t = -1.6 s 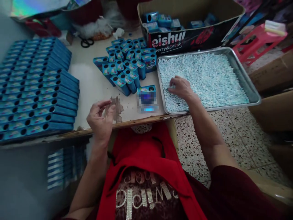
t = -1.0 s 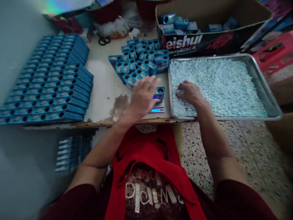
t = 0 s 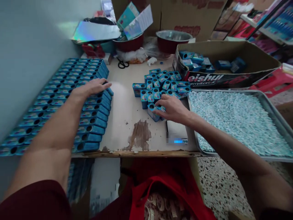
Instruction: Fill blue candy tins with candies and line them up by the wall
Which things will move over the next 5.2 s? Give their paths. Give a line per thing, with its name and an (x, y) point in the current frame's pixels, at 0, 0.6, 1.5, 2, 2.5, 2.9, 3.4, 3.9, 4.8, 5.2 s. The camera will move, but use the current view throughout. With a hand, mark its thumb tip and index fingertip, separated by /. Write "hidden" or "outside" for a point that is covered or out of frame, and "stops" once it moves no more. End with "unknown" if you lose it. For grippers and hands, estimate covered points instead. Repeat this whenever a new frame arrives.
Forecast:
blue candy tin: (107, 87) (108, 94) (115, 95) stops
blue candy tin: (154, 112) (157, 121) (184, 127) stops
handful of pale blue candies: hidden hidden hidden hidden (230, 124) (211, 122) (202, 118) (204, 115) (217, 126) (207, 129)
left hand: (112, 86)/(108, 84) (115, 87)/(111, 87) (135, 115)/(133, 101) (144, 130)/(147, 121) (153, 133)/(154, 125) (158, 134)/(157, 126) (148, 134)/(148, 126) (152, 131)/(152, 125) (180, 119)/(178, 118) (171, 120)/(170, 115)
right hand: (155, 111)/(156, 108) (160, 119)/(167, 121) (201, 118)/(199, 109) (204, 120)/(205, 122) (230, 111)/(231, 121) (220, 103)/(210, 113) (218, 99)/(201, 109) (218, 98)/(210, 107) (215, 116)/(215, 119) (200, 120)/(199, 122)

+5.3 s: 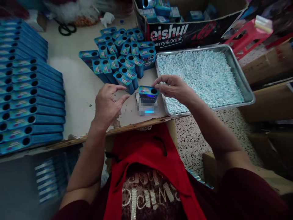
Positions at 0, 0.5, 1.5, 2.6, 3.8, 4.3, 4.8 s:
blue candy tin: (148, 94) (148, 94) (148, 93) (148, 93) (160, 83) (161, 84) (136, 72)
left hand: (127, 95)/(125, 89) (119, 99)/(117, 93) (144, 96)/(143, 85) (143, 96)/(146, 81) (152, 80)/(160, 76) (152, 83)/(160, 77) (138, 68)/(126, 54)
right hand: (151, 86)/(153, 88) (167, 74)/(173, 74) (153, 84)/(154, 86) (172, 78)/(176, 81) (168, 73)/(166, 78) (165, 84)/(165, 81) (168, 80)/(166, 77)

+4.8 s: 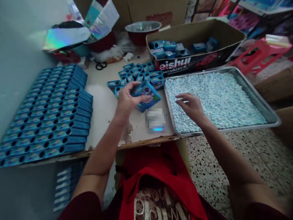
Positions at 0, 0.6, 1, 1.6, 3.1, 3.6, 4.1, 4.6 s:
blue candy tin: (147, 96) (81, 78) (82, 81) (84, 88) stops
blue candy tin: (137, 102) (139, 103) (131, 111) (137, 114) (156, 115) stops
handful of pale blue candies: hidden hidden hidden hidden (200, 102) (197, 104) (172, 99) (165, 103)
left hand: (149, 93)/(140, 83) (83, 76)/(77, 71) unknown
right hand: (176, 101)/(174, 98) (148, 100)/(140, 102) (140, 109)/(141, 109) (140, 116)/(135, 106) (198, 90)/(191, 98) (193, 87)/(197, 99) (171, 82)/(163, 93) (165, 83)/(163, 97)

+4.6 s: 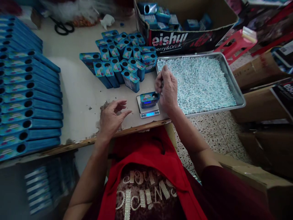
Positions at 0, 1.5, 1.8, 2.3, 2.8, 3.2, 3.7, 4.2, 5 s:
blue candy tin: (149, 100) (149, 100) (149, 100) (149, 100) (149, 100) (149, 100) (149, 100) (149, 100) (31, 24)
handful of pale blue candies: (162, 85) (162, 87) (161, 89) (159, 91) hidden hidden hidden hidden hidden
left hand: (131, 111)/(126, 102) (131, 111)/(127, 103) (129, 112)/(125, 104) (127, 113)/(124, 105) (127, 113)/(124, 103) (125, 111)/(121, 103) (134, 108)/(127, 97) (139, 107)/(135, 93) (49, 41)/(9, 3)
right hand: (166, 57)/(159, 78) (156, 93)/(157, 92) (156, 95)/(157, 94) (156, 98)/(155, 96) (155, 97)/(155, 93) (183, 76)/(185, 74) (167, 91)/(170, 86) (157, 93)/(151, 96) (140, 74)/(131, 78)

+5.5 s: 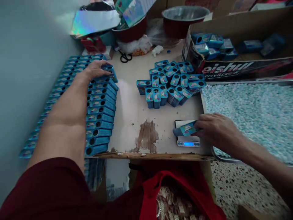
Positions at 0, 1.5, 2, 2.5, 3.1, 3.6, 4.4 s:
blue candy tin: (187, 129) (184, 128) (187, 128) (225, 121) (201, 123) (189, 131) (189, 131)
handful of pale blue candies: hidden (250, 127) (234, 122) (269, 118) (250, 121) (233, 130) hidden
left hand: (118, 71)/(112, 67) (160, 131)/(159, 121) (190, 137)/(186, 123) (226, 128)/(229, 117) (204, 131)/(199, 118) (183, 136)/(174, 116) (155, 133)/(146, 121)
right hand: (196, 129)/(198, 133) (245, 114)/(237, 120) (225, 114)/(232, 119) outside/(264, 106) (259, 104)/(259, 111) (228, 126)/(231, 118) (213, 123)/(217, 122)

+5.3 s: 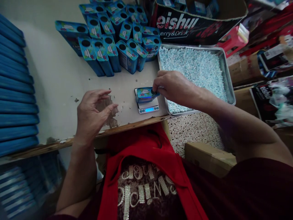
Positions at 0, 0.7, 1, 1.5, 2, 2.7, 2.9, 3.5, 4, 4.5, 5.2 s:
left hand: (121, 103)/(110, 91) (120, 104)/(111, 93) (122, 105)/(114, 96) (140, 92)/(139, 88) (138, 92)/(137, 91) (132, 86)/(129, 78) (114, 90)/(107, 83) (109, 96)/(104, 90) (116, 95)/(112, 88) (117, 95)/(111, 90) (118, 97)/(114, 90)
right hand: (159, 88)/(154, 94) (160, 90)/(152, 93) (160, 88)/(155, 92) (171, 90)/(170, 90) (174, 101)/(171, 94) (172, 90)/(175, 90) (164, 90)/(167, 88) (149, 91)/(155, 88) (156, 88)/(160, 82) (150, 91)/(157, 84) (152, 85)/(154, 83)

